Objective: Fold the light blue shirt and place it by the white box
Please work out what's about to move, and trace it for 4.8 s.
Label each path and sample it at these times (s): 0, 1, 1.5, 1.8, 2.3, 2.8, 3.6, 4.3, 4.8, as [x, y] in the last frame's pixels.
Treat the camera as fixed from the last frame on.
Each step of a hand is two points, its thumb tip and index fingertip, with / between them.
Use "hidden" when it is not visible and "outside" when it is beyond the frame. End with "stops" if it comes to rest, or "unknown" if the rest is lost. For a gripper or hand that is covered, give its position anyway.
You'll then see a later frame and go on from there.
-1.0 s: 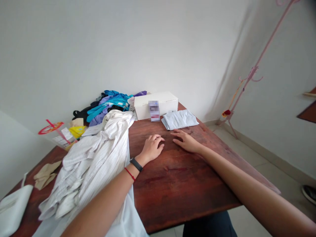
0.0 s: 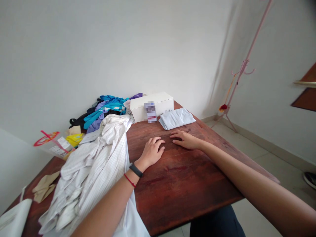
left hand: [163, 147]/[165, 143] [175, 161]/[186, 148] [177, 159]/[187, 147] [176, 158]/[186, 146] [180, 160]/[191, 147] [180, 164]/[191, 145] [183, 167]/[187, 142] [180, 164]/[188, 144] [179, 163]/[186, 144]
right hand: [173, 141]/[169, 138] [169, 168]/[157, 142] [164, 159]/[156, 142] [164, 157]/[156, 142] [166, 159]/[162, 150] [166, 154]/[166, 153] [165, 154]/[167, 155] [164, 155]/[165, 154] [164, 156]/[164, 154]

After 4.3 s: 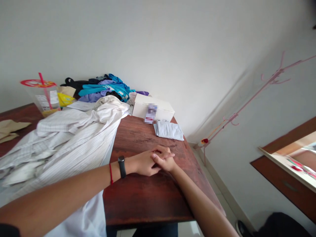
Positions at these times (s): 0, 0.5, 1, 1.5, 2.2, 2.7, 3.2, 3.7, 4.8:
left hand: [161, 169]/[176, 155] [161, 168]/[174, 154] [161, 169]/[175, 155] [161, 167]/[174, 154] [159, 162]/[167, 144] [157, 158]/[165, 141] [157, 158]/[165, 144] [158, 157]/[164, 142] [159, 148]/[162, 137]
right hand: [151, 155]/[151, 155] [150, 156]/[149, 155] [150, 156]/[149, 155] [150, 156]/[149, 153] [154, 152]/[154, 145] [157, 146]/[153, 142] [156, 145]/[154, 145] [158, 144]/[156, 145] [154, 147]/[143, 151]

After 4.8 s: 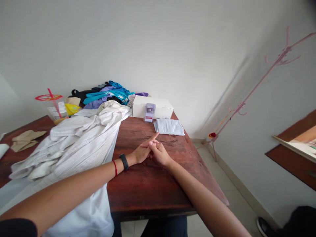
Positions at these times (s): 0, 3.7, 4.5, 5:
white pinstriped collared shirt: [89, 143] [125, 160] [208, 195] [144, 166]
left hand: [155, 143]/[159, 133] [179, 164]/[165, 135] [256, 192]/[251, 176] unknown
right hand: [150, 142]/[142, 147] [179, 132]/[163, 130] [174, 141]/[174, 135] [171, 148]/[167, 145]

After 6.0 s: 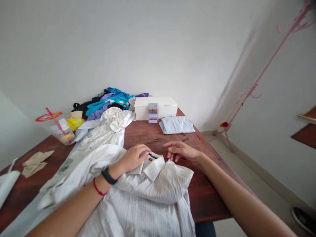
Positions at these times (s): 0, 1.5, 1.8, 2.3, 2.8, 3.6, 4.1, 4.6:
left hand: [148, 153]/[153, 153] [148, 154]/[152, 155] [148, 154]/[152, 156] [148, 155]/[152, 156] [147, 156]/[151, 157] [147, 155]/[149, 142] [147, 156]/[148, 141] [143, 152]/[153, 151]
right hand: [168, 150]/[163, 148] [171, 143]/[169, 145] stops

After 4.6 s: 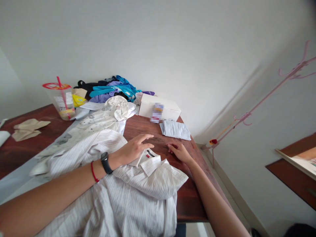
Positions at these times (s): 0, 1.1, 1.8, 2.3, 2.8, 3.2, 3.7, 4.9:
left hand: [144, 145]/[154, 147] [139, 143]/[152, 143] [145, 148]/[144, 142] [146, 149]/[144, 147] [146, 141]/[142, 140] [146, 139]/[142, 139] [148, 141]/[142, 140] [148, 139]/[147, 141]

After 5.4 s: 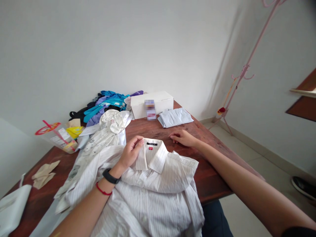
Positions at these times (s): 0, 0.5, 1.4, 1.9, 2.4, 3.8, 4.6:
white pinstriped collared shirt: [143, 196] [143, 196] [142, 195] [142, 196] [142, 195] [141, 196] [141, 186]
left hand: [144, 140]/[145, 141] [144, 141]/[144, 144] [145, 142]/[148, 143] [146, 143]/[148, 144] [144, 141]/[147, 145] [144, 142]/[146, 145] [117, 131]/[119, 132]
right hand: [171, 137]/[169, 140] [171, 137]/[170, 140] [164, 145]/[165, 148] [163, 146]/[164, 148] [161, 146]/[166, 149] [161, 153]/[163, 150] [177, 135]/[170, 143]

